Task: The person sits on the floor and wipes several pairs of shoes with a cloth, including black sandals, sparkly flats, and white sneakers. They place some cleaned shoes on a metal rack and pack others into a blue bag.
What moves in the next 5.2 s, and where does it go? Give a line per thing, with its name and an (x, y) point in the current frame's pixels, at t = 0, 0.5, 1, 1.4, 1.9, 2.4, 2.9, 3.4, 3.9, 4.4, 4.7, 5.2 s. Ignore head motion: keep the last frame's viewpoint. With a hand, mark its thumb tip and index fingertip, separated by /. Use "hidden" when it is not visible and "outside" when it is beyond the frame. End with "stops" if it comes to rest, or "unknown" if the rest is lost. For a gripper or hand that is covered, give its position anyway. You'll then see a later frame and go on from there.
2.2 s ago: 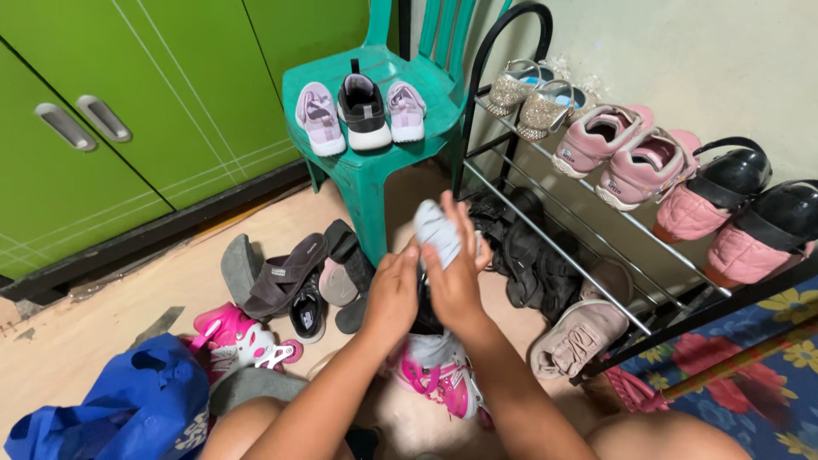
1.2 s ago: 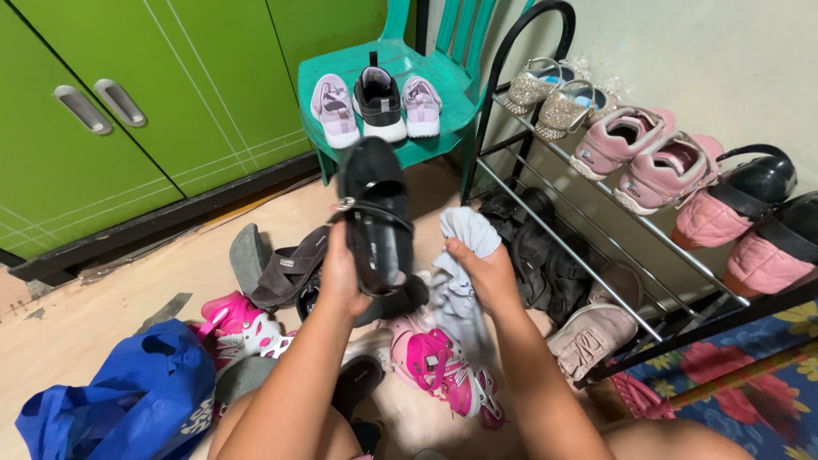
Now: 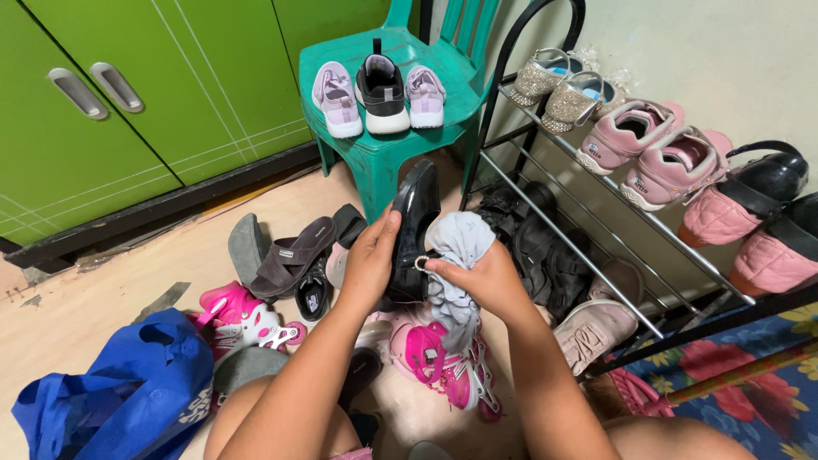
light gray cloth: (456, 268) (465, 266) (451, 303) (481, 304) (573, 312) (584, 359) (575, 356) (562, 323) (509, 290) (447, 296) (441, 294) (423, 258)
black buckle-strap shoe: (412, 233) (419, 230) (411, 202) (488, 205) (608, 235) (665, 274) (634, 251) stops
left hand: (393, 217)/(399, 203) (424, 244)/(415, 213) (373, 201)/(397, 204) (451, 205)/(440, 197) (583, 239)/(565, 232) (655, 266)/(634, 263) (627, 249)/(598, 248) (531, 209)/(525, 215) (417, 232)/(403, 223) (330, 274)/(312, 264) (321, 276)/(307, 270) (368, 274)/(355, 271)
right hand: (430, 266)/(441, 239) (442, 248)/(450, 232) (435, 254)/(425, 276) (486, 243)/(493, 257) (595, 264)/(585, 280) (573, 304)/(566, 305) (565, 304)/(576, 325) (551, 288)/(558, 287) (504, 270)/(509, 258) (437, 274)/(448, 272) (429, 274)/(435, 281) (410, 253)/(415, 244)

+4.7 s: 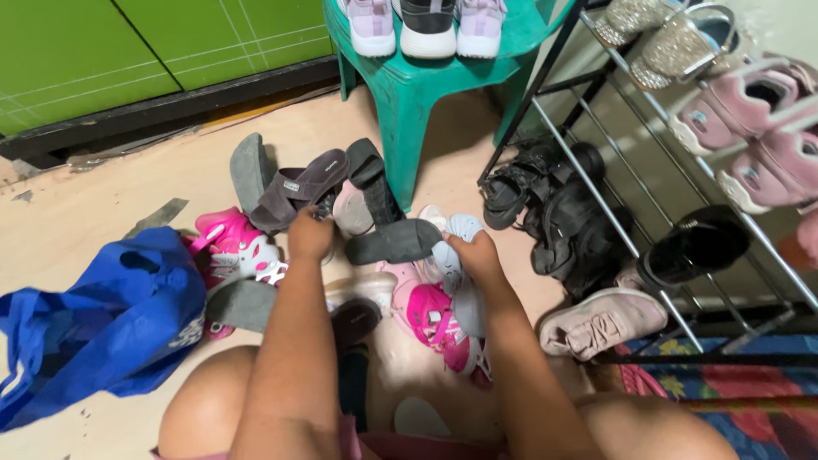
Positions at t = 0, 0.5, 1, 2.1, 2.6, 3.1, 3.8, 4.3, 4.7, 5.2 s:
light gray cloth: (455, 259) (441, 217) (424, 250) (477, 233) (518, 184) (548, 245) (526, 274) (528, 214) (490, 255) (460, 271)
black buckle-strap shoe: (380, 202) (380, 202) (374, 197) (405, 195) (483, 235) (483, 246) (497, 270) (471, 248) (405, 200) (376, 180)
left hand: (328, 218)/(313, 208) (377, 221)/(363, 216) (398, 208)/(356, 202) (393, 202)/(397, 186) (473, 179)/(481, 172) (458, 197)/(482, 186) (479, 210)/(496, 222) (432, 175)/(484, 198) (352, 133)/(432, 160) (316, 137)/(392, 148)
right hand: (446, 237)/(450, 244) (429, 209)/(435, 200) (411, 248)/(417, 239) (467, 222)/(470, 207) (502, 184)/(526, 141) (624, 178)/(602, 148) (577, 176)/(551, 170) (535, 189)/(521, 151) (523, 199)/(509, 165) (492, 216)/(477, 201)

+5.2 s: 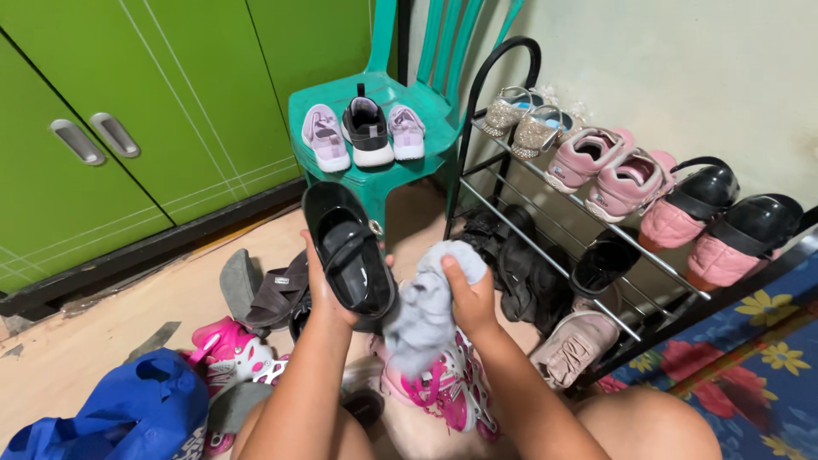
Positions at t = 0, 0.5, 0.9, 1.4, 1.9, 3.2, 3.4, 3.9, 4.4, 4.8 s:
light gray cloth: (427, 307) (431, 292) (393, 322) (432, 261) (420, 334) (447, 287) (427, 313) (457, 254) (419, 312) (437, 269)
black buckle-strap shoe: (348, 250) (393, 270) (333, 255) (365, 251) (380, 264) (402, 266) (379, 254) stops
left hand: (299, 231)/(356, 228) (345, 243)/(399, 247) (281, 253)/(325, 230) (379, 251)/(348, 253) (363, 250)/(356, 250) (364, 240)/(404, 246) (338, 230)/(399, 243) (339, 233)/(369, 232) (338, 238)/(387, 242) (341, 238)/(379, 237)
right hand: (438, 259)/(427, 251) (422, 253)/(435, 216) (398, 275)/(391, 265) (413, 261)/(420, 234) (459, 246)/(447, 241) (462, 231)/(439, 227) (433, 257)/(425, 240) (447, 244)/(452, 217) (434, 251)/(450, 230) (412, 281)/(418, 257)

